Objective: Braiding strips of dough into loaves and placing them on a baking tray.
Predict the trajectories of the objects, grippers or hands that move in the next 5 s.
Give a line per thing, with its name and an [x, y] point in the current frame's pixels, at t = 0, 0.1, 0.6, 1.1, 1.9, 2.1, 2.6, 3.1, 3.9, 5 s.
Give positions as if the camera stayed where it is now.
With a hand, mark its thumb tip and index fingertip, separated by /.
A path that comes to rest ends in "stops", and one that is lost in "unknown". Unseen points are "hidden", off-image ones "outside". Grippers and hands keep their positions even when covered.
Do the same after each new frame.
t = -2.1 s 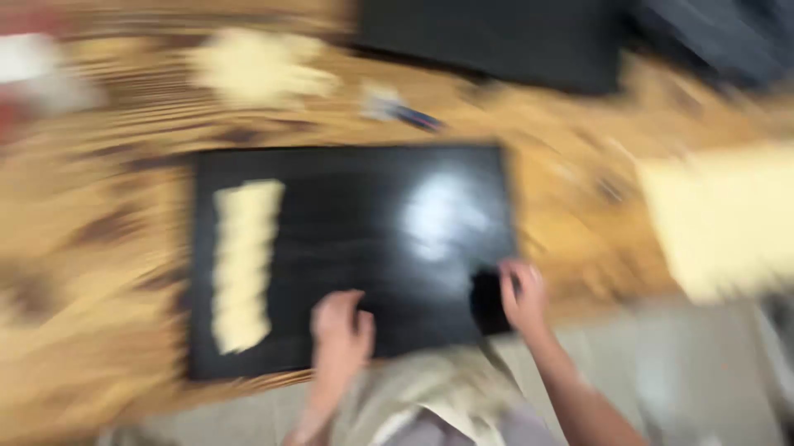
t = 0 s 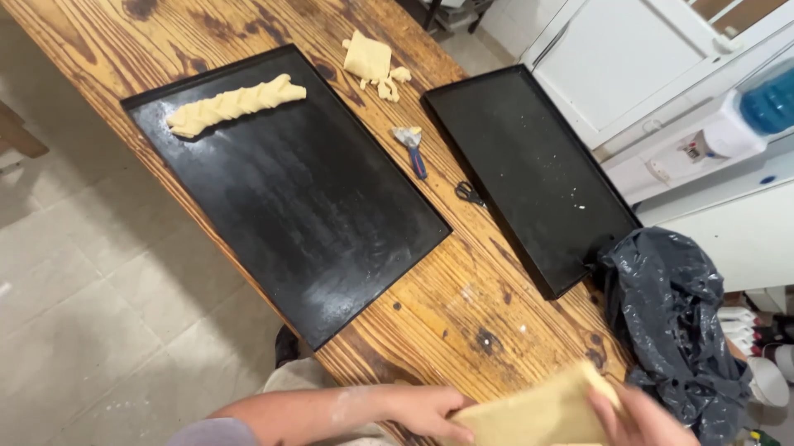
three-strand dough piece: [536, 416] [487, 382] [471, 346] [471, 344] [480, 349] [470, 355] [476, 346] [453, 311] [449, 310] [459, 332]
left hand: [470, 439]/[473, 431] [454, 420]/[462, 404] [428, 388]/[415, 359] [384, 339]/[394, 320] [457, 440]/[460, 387] [430, 366]/[434, 335] [383, 286]/[376, 278] [389, 260]/[395, 251] [380, 253]/[384, 245] [431, 382]/[439, 369]
right hand: [583, 376]/[593, 385] [534, 325]/[540, 319] [458, 391]/[487, 384] [449, 397]/[478, 388] [536, 438]/[545, 436] outside/[551, 445] outside [378, 333]/[381, 321] [482, 320]/[502, 319] [438, 392]/[442, 387]

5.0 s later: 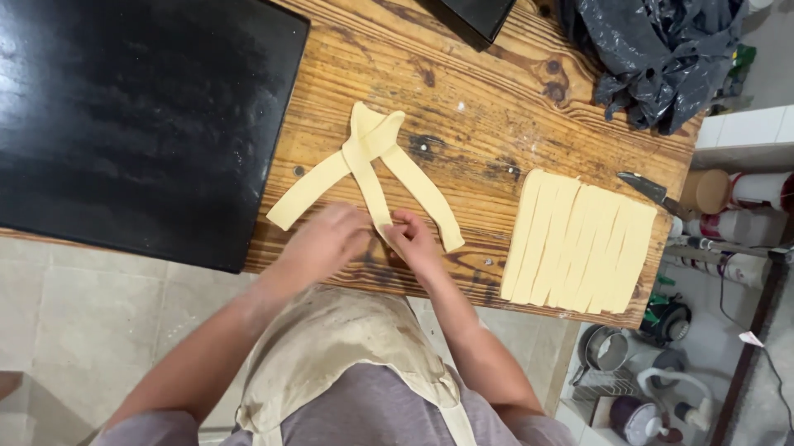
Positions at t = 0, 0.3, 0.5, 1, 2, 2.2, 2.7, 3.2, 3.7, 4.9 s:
three-strand dough piece: [368, 171] [381, 172] [385, 172] [395, 176] [397, 172] [394, 173] [400, 175] [401, 178] [372, 179] [348, 195]
left hand: [366, 240]/[369, 222] [347, 204]/[337, 163] [348, 203]/[337, 161] [367, 153]/[378, 127] [388, 165]/[402, 131] [388, 164]/[400, 128] [386, 167]/[400, 134] [384, 167]/[400, 136] [336, 153]/[334, 128] [293, 239]/[296, 231]
right hand: [389, 227]/[394, 215] [429, 211]/[425, 200] [430, 224]/[430, 216] [445, 225]/[452, 210] [411, 255]/[431, 244] [419, 261]/[438, 248] [472, 241]/[488, 227] [502, 248]/[522, 241] [334, 274]/[324, 258] [360, 150]/[353, 119]

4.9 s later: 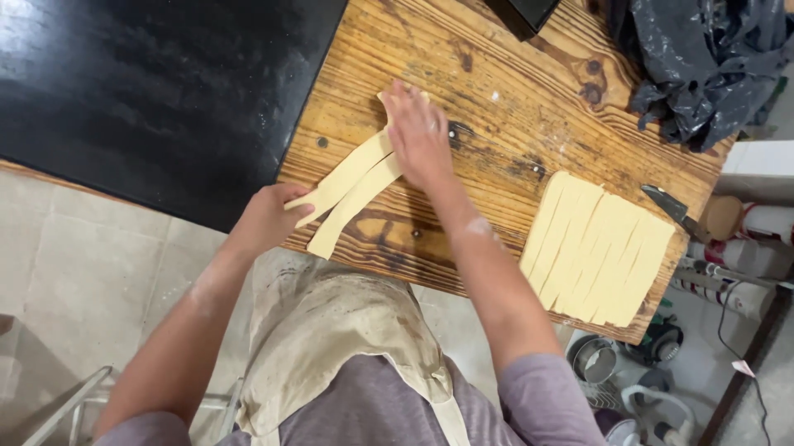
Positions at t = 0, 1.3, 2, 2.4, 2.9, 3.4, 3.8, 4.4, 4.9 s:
three-strand dough piece: [372, 167] [406, 168] [407, 162] [409, 161] [406, 172] [400, 172] [405, 179] [408, 183] [412, 182]
left hand: [310, 206]/[313, 197] [400, 258]/[405, 238] [401, 209]/[415, 175] [398, 209]/[413, 175] [334, 220]/[323, 190] [304, 234]/[294, 215] [408, 276]/[411, 255] [399, 254]/[417, 228] [396, 252]/[416, 228]
right hand: [391, 121]/[388, 87] [440, 231]/[427, 237] [467, 244]/[485, 232] [525, 254]/[544, 252] [347, 275]/[343, 252] [404, 235]/[415, 203] [430, 249]/[422, 239] [449, 260]/[464, 250] [486, 253]/[500, 252]

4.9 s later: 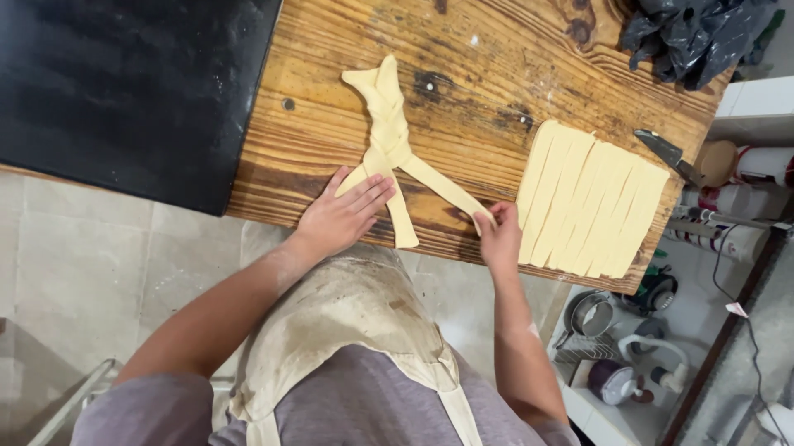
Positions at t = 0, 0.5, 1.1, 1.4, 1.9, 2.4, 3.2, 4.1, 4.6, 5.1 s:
three-strand dough piece: [390, 144] [380, 151] [370, 160] [386, 111] [390, 87] [396, 78] [390, 82] [385, 91] stops
left hand: [376, 218]/[394, 190] [329, 218]/[325, 187] [342, 228]/[330, 195] [349, 195]/[342, 177] [361, 76]/[361, 54] outside [373, 176]/[361, 135] [319, 191]/[313, 180] [336, 181]/[335, 162] [382, 208]/[386, 192]
right hand: [472, 213]/[486, 210] [345, 248]/[344, 224] [343, 102]/[366, 78] [402, 29]/[423, 16] [446, 16]/outside outside [401, 180]/[413, 146] [383, 168]/[381, 128] [356, 192]/[346, 158] [395, 173]/[383, 162]

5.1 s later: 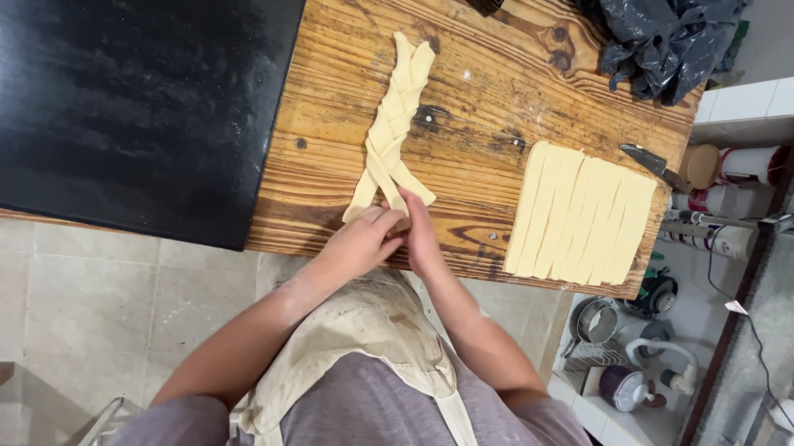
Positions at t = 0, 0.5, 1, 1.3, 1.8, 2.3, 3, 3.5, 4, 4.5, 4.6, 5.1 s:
left hand: [395, 232]/[397, 217] [345, 212]/[342, 188] [383, 216]/[394, 184] [381, 218]/[393, 186] [378, 190]/[382, 155] [343, 203]/[336, 189] [313, 196]/[307, 184] [381, 229]/[384, 214] [372, 223]/[379, 214] [367, 215]/[362, 202] [351, 213]/[347, 202] [353, 225]/[351, 213]
right hand: [404, 199]/[392, 188] [401, 200]/[396, 196] [407, 202]/[421, 210] [410, 202]/[424, 196] [417, 212]/[424, 198] [355, 230]/[344, 204] [371, 217]/[365, 190] [399, 209]/[406, 184] [427, 197]/[436, 190] [385, 220]/[376, 205] [384, 221]/[375, 206] [368, 222]/[361, 214]

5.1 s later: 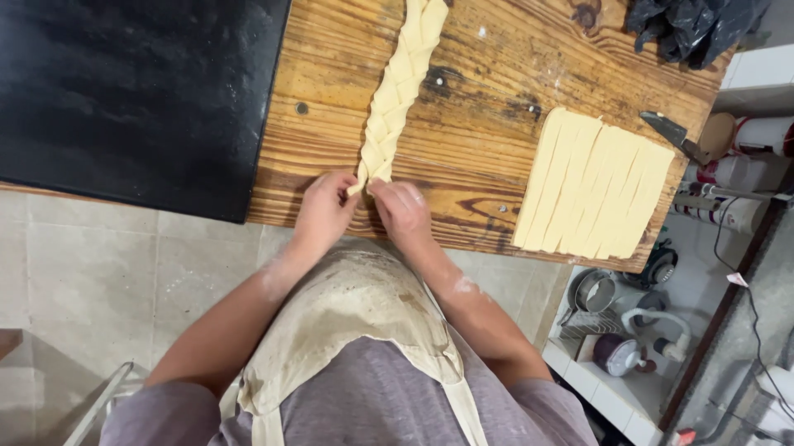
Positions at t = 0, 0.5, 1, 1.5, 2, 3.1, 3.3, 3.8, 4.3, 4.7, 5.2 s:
three-strand dough piece: [397, 92] [396, 93] [396, 96] [397, 98] [397, 98] [401, 84] [405, 75] [401, 91] [398, 120] [239, 137] outside
left hand: [359, 195]/[356, 182] [337, 182]/[333, 167] [350, 183]/[343, 165] [360, 198]/[368, 185] [357, 194]/[362, 190] [356, 200]/[365, 175] [383, 199]/[382, 157] [393, 172]/[365, 134] [407, 198]/[381, 142] [229, 197]/[227, 184] outside
right hand: [375, 192]/[368, 183] [375, 207]/[359, 184] [375, 200]/[367, 185] [375, 189]/[395, 179] [370, 194]/[373, 185] [392, 183]/[374, 158] [390, 173]/[376, 149] [410, 49]/[444, 21] [410, 67]/[421, 32] [277, 28]/[243, 30] outside

